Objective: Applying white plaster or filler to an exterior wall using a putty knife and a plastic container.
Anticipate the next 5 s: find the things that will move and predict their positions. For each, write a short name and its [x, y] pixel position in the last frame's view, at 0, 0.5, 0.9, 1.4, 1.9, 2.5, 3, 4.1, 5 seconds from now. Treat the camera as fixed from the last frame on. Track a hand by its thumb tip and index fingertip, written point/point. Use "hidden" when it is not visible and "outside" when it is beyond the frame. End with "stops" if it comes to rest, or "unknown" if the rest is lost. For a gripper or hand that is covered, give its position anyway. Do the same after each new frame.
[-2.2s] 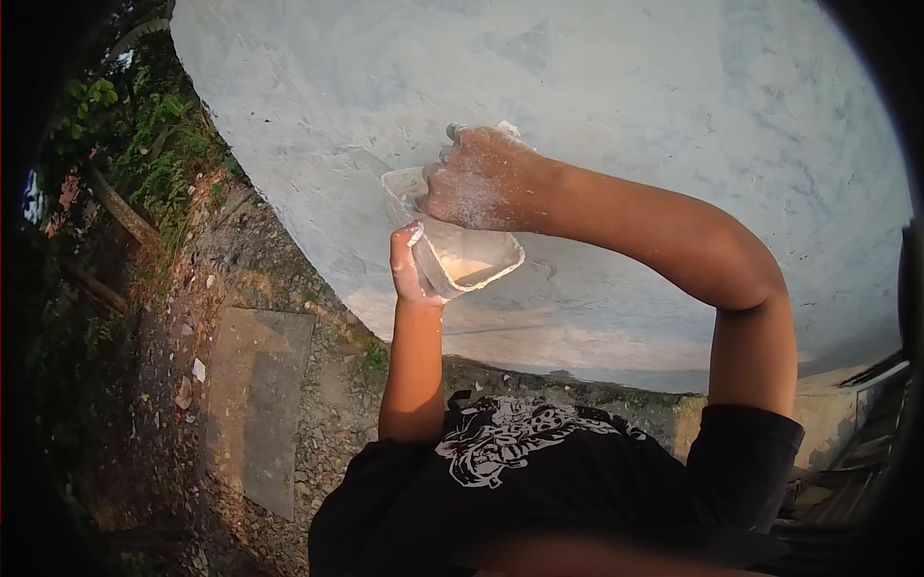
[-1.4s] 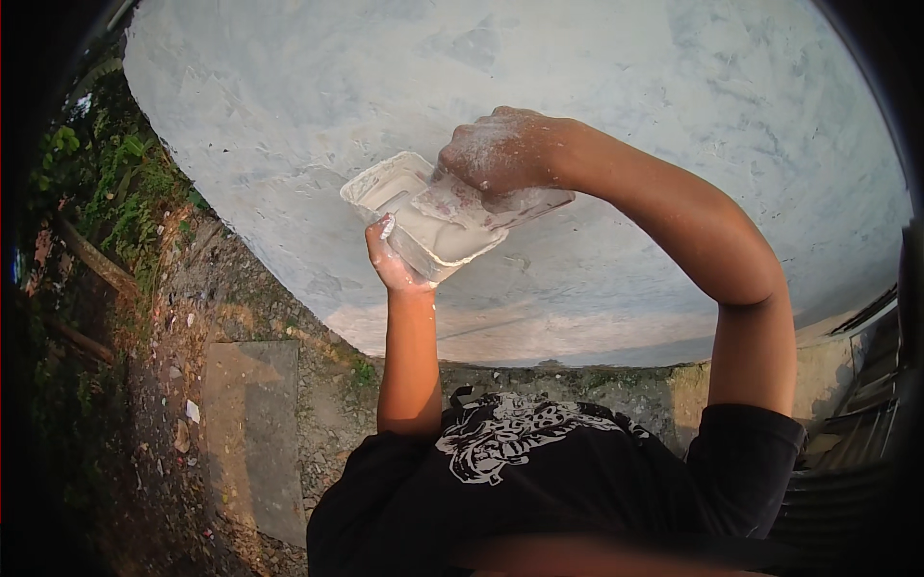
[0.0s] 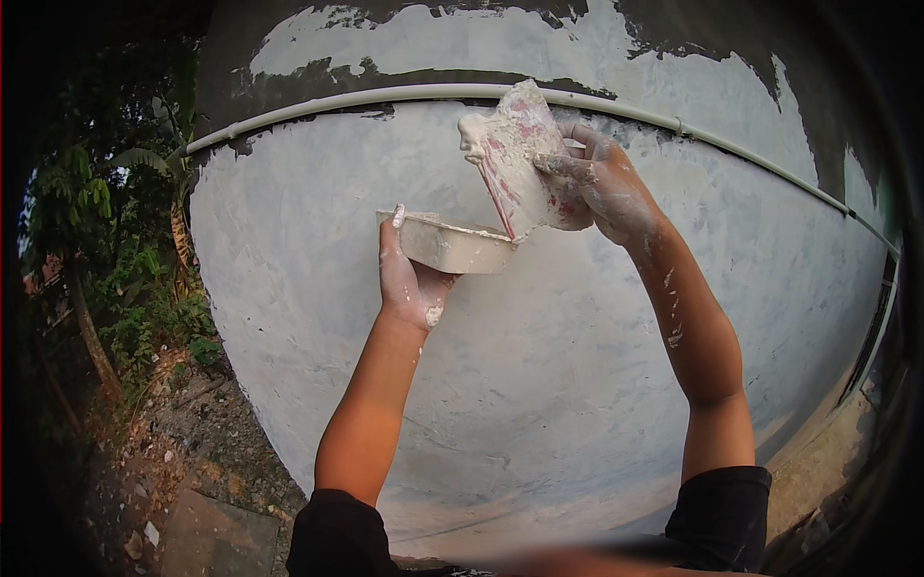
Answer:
plastic tub of white plaster: [449, 242] [488, 238] [438, 245] [384, 278] [369, 289] [396, 294] [377, 299] [356, 324] [390, 312]
plaster-covered red putty scraper: [523, 162] [583, 122] [529, 125] [506, 136] [466, 135] [459, 130] [616, 153] [574, 146] [538, 175]
left hand: [392, 211]/[432, 210] [432, 203]/[472, 206] [374, 229]/[410, 217] [322, 262]/[355, 244] [308, 277]/[338, 254] [339, 280]/[366, 260] [319, 287]/[346, 265] [295, 317]/[322, 291] [332, 303]/[359, 279]
right hand: [544, 160]/[541, 138] [596, 113]/[593, 105] [548, 158]/[536, 129] [506, 161]/[498, 134] [468, 164]/[458, 138] [460, 156]/[449, 135] [625, 173]/[621, 151] [578, 169]/[570, 142] [547, 195]/[532, 178]

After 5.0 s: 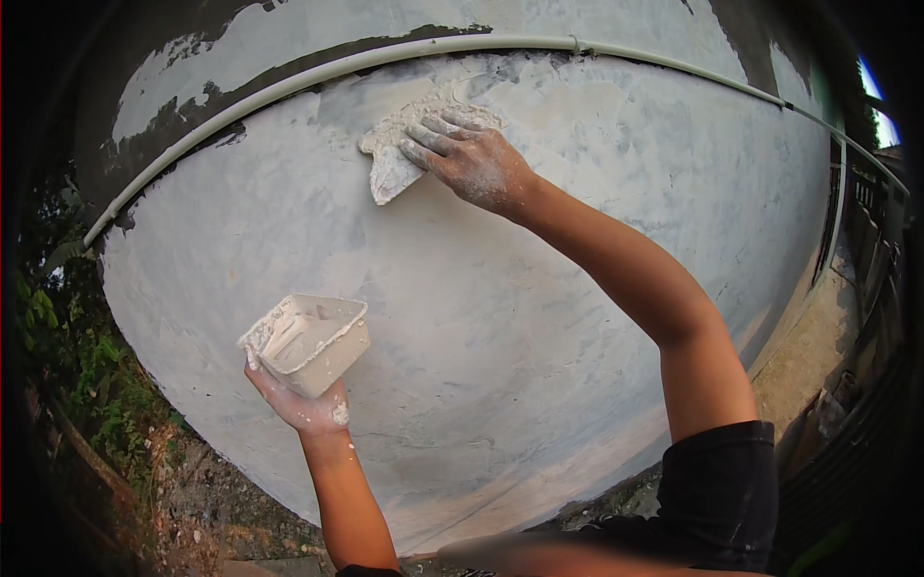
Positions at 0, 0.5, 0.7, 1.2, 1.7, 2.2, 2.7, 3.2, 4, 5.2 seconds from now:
plastic tub of white plaster: [308, 342] [312, 349] [295, 357] [315, 339] [318, 340] [340, 305] [344, 306] [348, 306] [369, 295] [324, 332]
plaster-covered red putty scraper: [419, 141] [505, 79] [367, 169] [526, 79] [560, 74] [475, 140] [549, 75] [467, 93] [475, 123] [368, 135]
left hand: [248, 354]/[266, 319] [252, 361]/[270, 327] [240, 373]/[255, 338] [259, 351]/[278, 316] [261, 351]/[278, 316] [281, 313]/[299, 279] [279, 316]/[300, 279] [284, 313]/[305, 275] [305, 303]/[325, 264] [269, 340]/[287, 306]
right hand: [435, 161]/[413, 147] [525, 109]/[505, 85] [383, 189]/[362, 170] [544, 109]/[526, 81] [583, 102]/[567, 81] [506, 149]/[483, 129] [571, 112]/[564, 99] [476, 106]/[453, 85] [513, 144]/[496, 133] [393, 170]/[395, 168]

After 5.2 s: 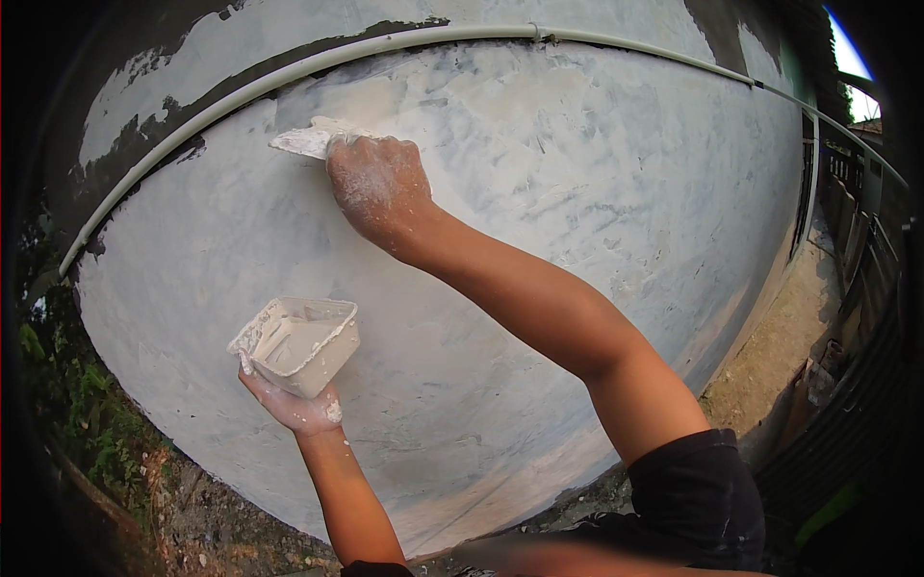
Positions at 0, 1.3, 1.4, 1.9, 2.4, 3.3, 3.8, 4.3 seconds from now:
plastic tub of white plaster: [297, 345] [264, 421] [261, 421] [238, 455] [228, 474] [277, 486] [302, 464] [309, 458]
plaster-covered red putty scraper: [325, 140] [241, 151] [246, 156] [209, 185] [199, 159] [314, 393] [368, 422] [381, 428]
left hand: [243, 358]/[258, 322] [217, 445]/[222, 409] [217, 445]/[221, 409] [201, 483]/[200, 446] [192, 508]/[187, 466] [238, 506]/[237, 471] [273, 470]/[265, 447] [279, 463]/[274, 438]
right hand: [353, 173]/[355, 172] [279, 170]/[272, 151] [275, 171]/[261, 150] [214, 225]/[205, 214] [204, 187]/[208, 183] [324, 410]/[316, 400] [384, 429]/[375, 422] [395, 438]/[380, 432]

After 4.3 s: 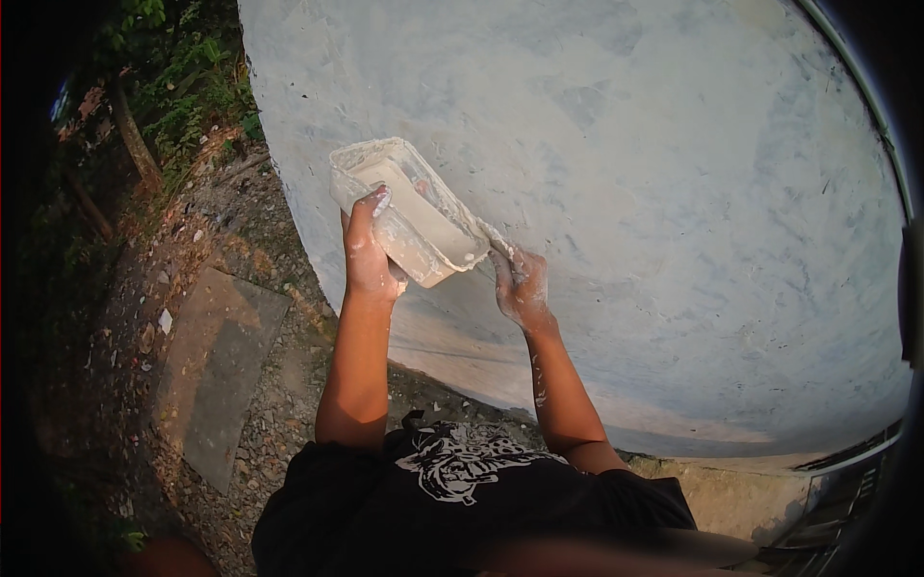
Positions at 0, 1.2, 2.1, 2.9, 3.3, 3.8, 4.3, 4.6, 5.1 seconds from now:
plastic tub of white plaster: [410, 211] [419, 220] [430, 221] [401, 218] [429, 241] [446, 258] [423, 247] [418, 245] [405, 210]
plaster-covered red putty scraper: [494, 238] [512, 239] [548, 232] [542, 251] [547, 250] [502, 219] [499, 252] [499, 259] [489, 248]
left hand: [377, 192]/[388, 165] [388, 202]/[398, 172] [407, 207]/[409, 177] [367, 214]/[391, 179] [373, 224]/[405, 204] [398, 220]/[434, 210] [375, 215]/[408, 200] [374, 211]/[407, 198] [370, 189]/[397, 170]
right hand: [496, 257]/[491, 241] [506, 265]/[509, 249] [542, 251]/[546, 233] [558, 245]/[555, 226] [571, 237]/[572, 216] [511, 200]/[500, 189] [497, 228]/[478, 207] [484, 245]/[477, 231] [482, 227]/[472, 240]

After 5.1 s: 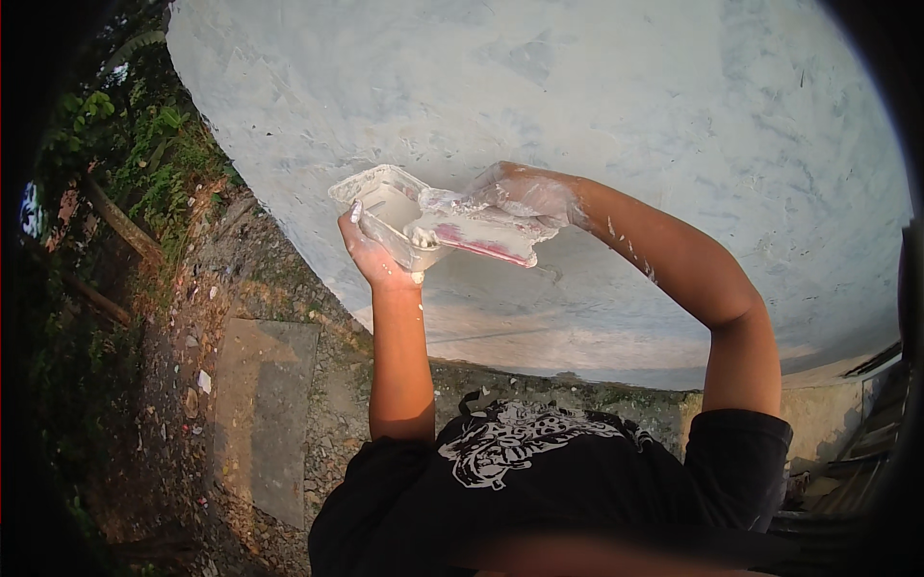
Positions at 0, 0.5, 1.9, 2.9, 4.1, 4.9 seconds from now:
plastic tub of white plaster: [393, 215] [484, 116] hidden outside outside outside
plaster-covered red putty scraper: [484, 228] [561, 52] hidden hidden hidden hidden
left hand: [353, 205]/[374, 179] [404, 86]/[447, 65] unknown
right hand: [470, 210]/[466, 225] [583, 23]/[551, 35] unknown

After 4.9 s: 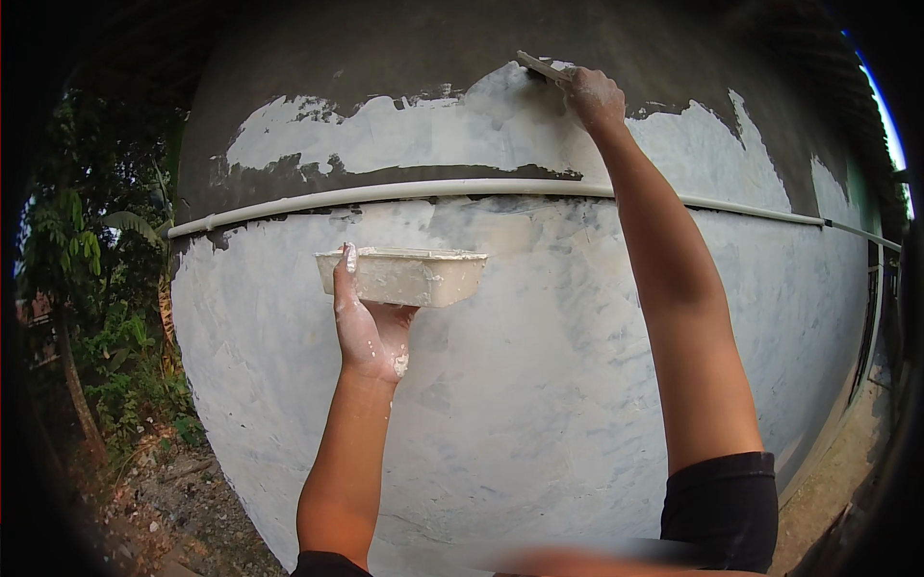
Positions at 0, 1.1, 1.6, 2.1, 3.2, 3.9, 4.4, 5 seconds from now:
plastic tub of white plaster: [404, 276] [436, 257] [408, 267] [400, 286] [395, 295] [397, 305] [398, 309] [408, 308]
plaster-covered red putty scraper: [546, 68] [544, 156] [576, 117] [523, 159] [521, 130] [583, 121] [558, 126] [516, 144]
left hand: [343, 251]/[372, 244] [374, 233]/[405, 228] [341, 241]/[373, 233] [343, 260]/[371, 258] [340, 268]/[366, 263] [342, 273]/[371, 269] [346, 276]/[371, 272] [362, 278]/[385, 272]
right hand: [562, 81]/[557, 78] [569, 155]/[563, 151] [598, 148]/[596, 143] [548, 164]/[536, 152] [529, 142]/[532, 104] [588, 112]/[579, 97] [569, 117]/[583, 106] [535, 150]/[532, 124]

